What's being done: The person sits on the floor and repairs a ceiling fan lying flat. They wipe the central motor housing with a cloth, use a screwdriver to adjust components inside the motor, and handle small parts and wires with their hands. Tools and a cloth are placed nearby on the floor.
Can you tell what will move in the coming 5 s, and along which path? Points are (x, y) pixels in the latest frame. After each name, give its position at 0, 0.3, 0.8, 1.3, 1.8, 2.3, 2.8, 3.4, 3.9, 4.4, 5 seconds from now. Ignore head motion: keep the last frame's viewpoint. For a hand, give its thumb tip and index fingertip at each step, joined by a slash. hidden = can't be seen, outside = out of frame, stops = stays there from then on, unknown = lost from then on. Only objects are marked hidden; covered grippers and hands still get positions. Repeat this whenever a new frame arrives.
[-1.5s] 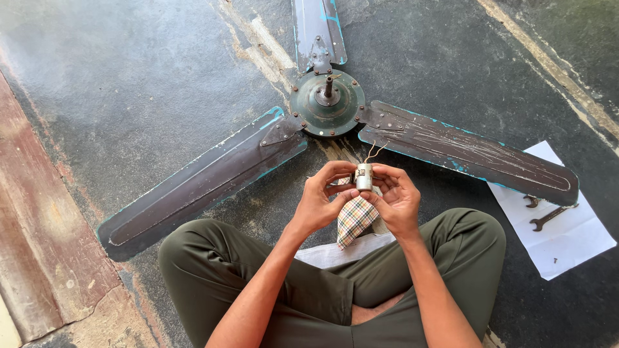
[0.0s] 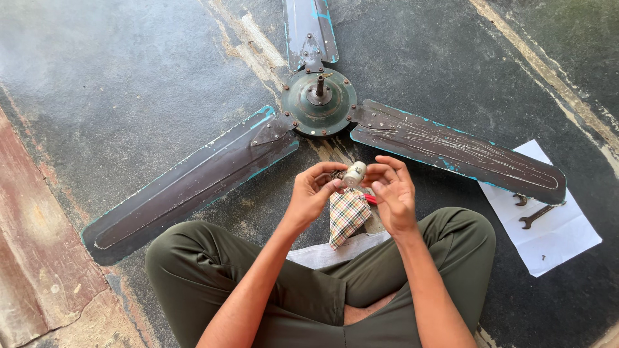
right hand: (373, 186)/(377, 159) (366, 190)/(370, 166) (361, 181)/(359, 170) (354, 177)/(348, 183) (348, 177)/(346, 179) (372, 169)/(350, 178) (349, 181)/(352, 178) (343, 184)/(344, 179) (360, 177)/(346, 178) (354, 179)/(345, 181) (361, 175)/(342, 182)

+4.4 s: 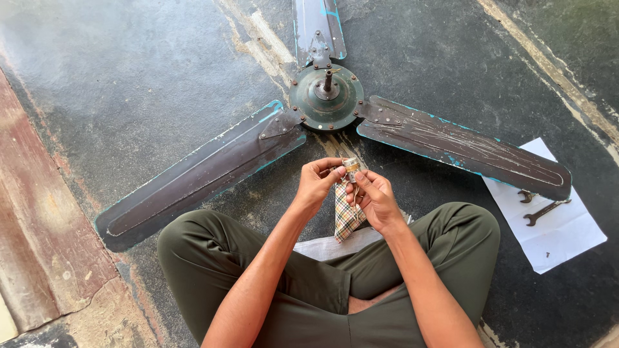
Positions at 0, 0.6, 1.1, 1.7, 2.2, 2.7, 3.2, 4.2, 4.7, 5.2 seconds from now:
right hand: (358, 174)/(350, 176) (365, 169)/(347, 176) (351, 174)/(347, 183) (367, 168)/(345, 180) (354, 175)/(347, 184) (391, 157)/(361, 170) (367, 168)/(350, 181) (359, 172)/(348, 180) (363, 171)/(348, 176) (351, 175)/(349, 178)

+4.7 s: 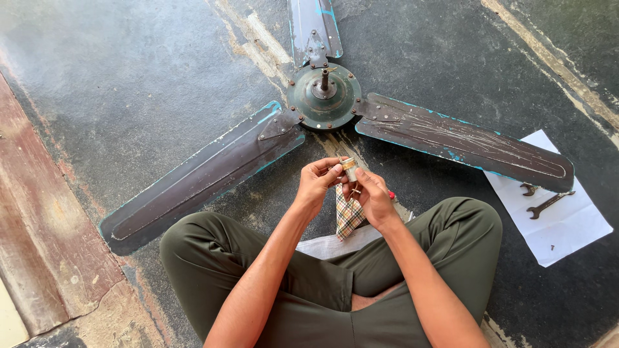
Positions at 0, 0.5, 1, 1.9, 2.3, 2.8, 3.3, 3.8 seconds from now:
right hand: (360, 170)/(346, 176) (350, 175)/(347, 178) (356, 172)/(347, 181) (348, 180)/(349, 174) (358, 173)/(347, 176) (353, 178)/(351, 179) (366, 172)/(351, 179) (358, 174)/(352, 175)

